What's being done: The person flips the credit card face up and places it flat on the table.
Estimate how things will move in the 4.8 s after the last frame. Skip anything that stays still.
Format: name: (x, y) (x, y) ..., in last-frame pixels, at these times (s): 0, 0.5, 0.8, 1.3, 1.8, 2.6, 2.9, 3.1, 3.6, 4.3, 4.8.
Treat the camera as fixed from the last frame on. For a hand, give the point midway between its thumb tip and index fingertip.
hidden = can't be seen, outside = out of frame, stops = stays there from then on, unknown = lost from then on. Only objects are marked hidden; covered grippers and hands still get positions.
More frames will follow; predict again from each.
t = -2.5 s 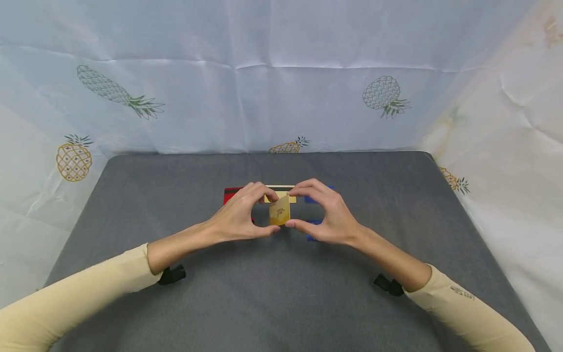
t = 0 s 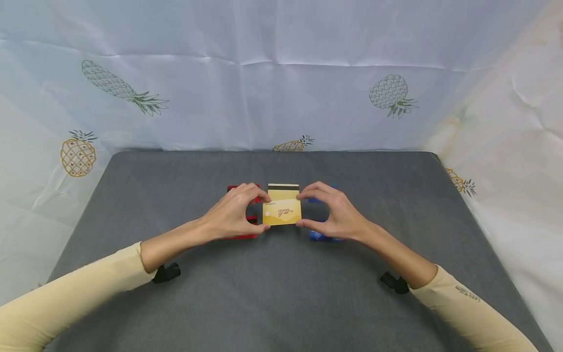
gold credit card: (282, 212) (285, 219) (284, 223) (284, 226) (283, 228) (245, 226) stops
red and white credit card: (248, 229) (248, 229) (248, 229) (248, 229) (248, 229) (248, 229) (248, 229) (248, 229) (248, 229) (233, 228) (233, 226)
left hand: (267, 217) (269, 223) (269, 227) (271, 231) (271, 231) (253, 225) (238, 223) (230, 225) (222, 228) stops
right hand: (298, 215) (299, 221) (298, 225) (298, 229) (298, 230) (280, 224) (266, 221) (259, 220) (249, 227) stops

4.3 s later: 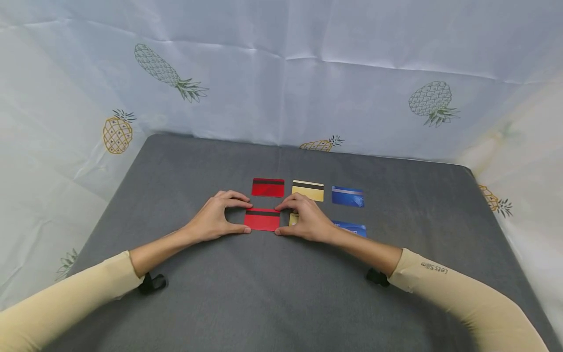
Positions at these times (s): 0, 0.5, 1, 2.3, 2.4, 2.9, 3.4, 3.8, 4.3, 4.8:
red and white credit card: (262, 220) (262, 218) (263, 217) (268, 208) (267, 207) (265, 205) (263, 204) (263, 205) (260, 206) (259, 206)
left hand: (249, 220) (249, 219) (249, 219) (253, 209) stops
right hand: (274, 222) (275, 220) (276, 219) (272, 212) (272, 211) (270, 209) (269, 212) (269, 211) (273, 197) (266, 194)

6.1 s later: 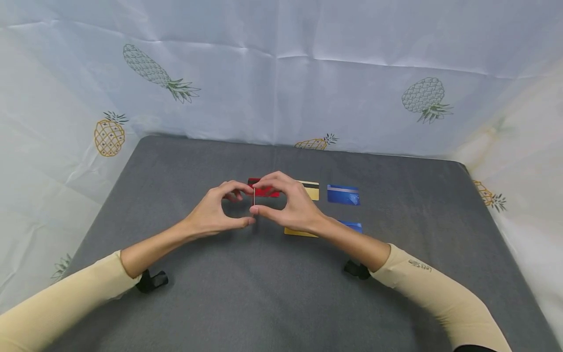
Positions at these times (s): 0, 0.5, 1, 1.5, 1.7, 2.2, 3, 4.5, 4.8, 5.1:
right hand: (252, 201) (253, 199) (255, 201) (256, 200) (257, 202) (258, 199) (261, 199) (266, 202) stops

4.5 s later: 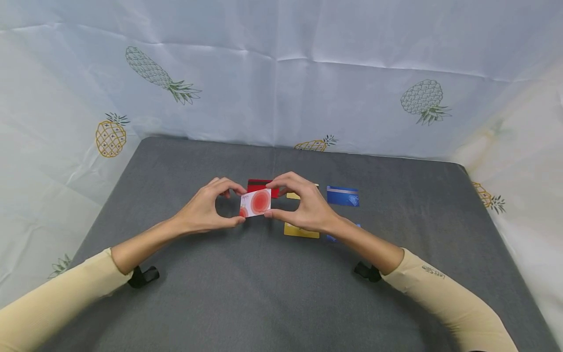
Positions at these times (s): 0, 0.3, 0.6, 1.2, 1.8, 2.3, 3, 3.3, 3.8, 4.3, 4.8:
red and white credit card: (255, 202) (257, 202) (257, 203) (257, 204) (256, 211) (256, 214) (256, 219) stops
left hand: (241, 208) (241, 209) (241, 209) (237, 208) (237, 213) (237, 216) (238, 221) (238, 220) (239, 220) (238, 220) (241, 211)
right hand: (266, 202) (266, 203) (266, 203) (270, 206) (270, 214) (269, 218) (268, 222) (268, 222) (267, 223) (268, 223) (269, 214)

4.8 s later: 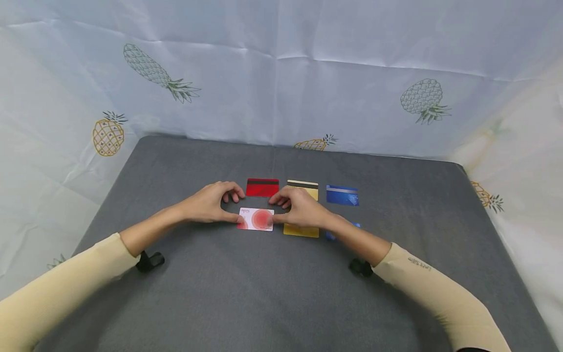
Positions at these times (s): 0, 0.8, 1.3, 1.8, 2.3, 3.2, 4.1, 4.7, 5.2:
dark red credit card: (262, 188) (262, 188) (262, 188) (263, 188) (264, 188) (264, 187) (262, 180) (264, 174) (263, 174)
left hand: (241, 210) (247, 187) (248, 188) (247, 188) (246, 188) (248, 188) (247, 180) (249, 173) (250, 172)
right hand: (269, 213) (274, 188) (273, 189) (274, 189) (274, 189) (274, 188) (271, 182) stops

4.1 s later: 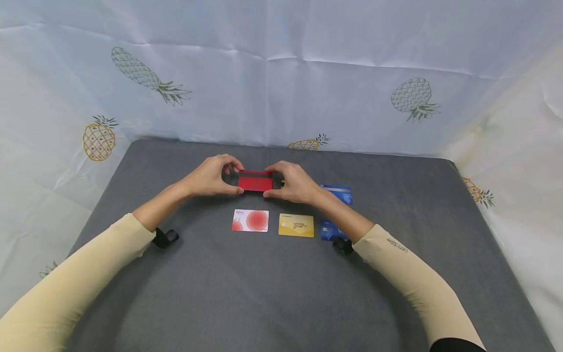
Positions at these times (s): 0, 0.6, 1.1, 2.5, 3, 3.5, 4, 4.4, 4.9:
dark red credit card: (255, 181) (256, 176) (256, 175) (253, 172) (247, 173) stops
left hand: (240, 181) (242, 175) (243, 173) (245, 169) (243, 169) (245, 170) (246, 172) stops
right hand: (264, 183) (264, 179) (263, 179) (258, 180) (261, 172) (261, 164) (257, 163) (254, 166) (252, 168)

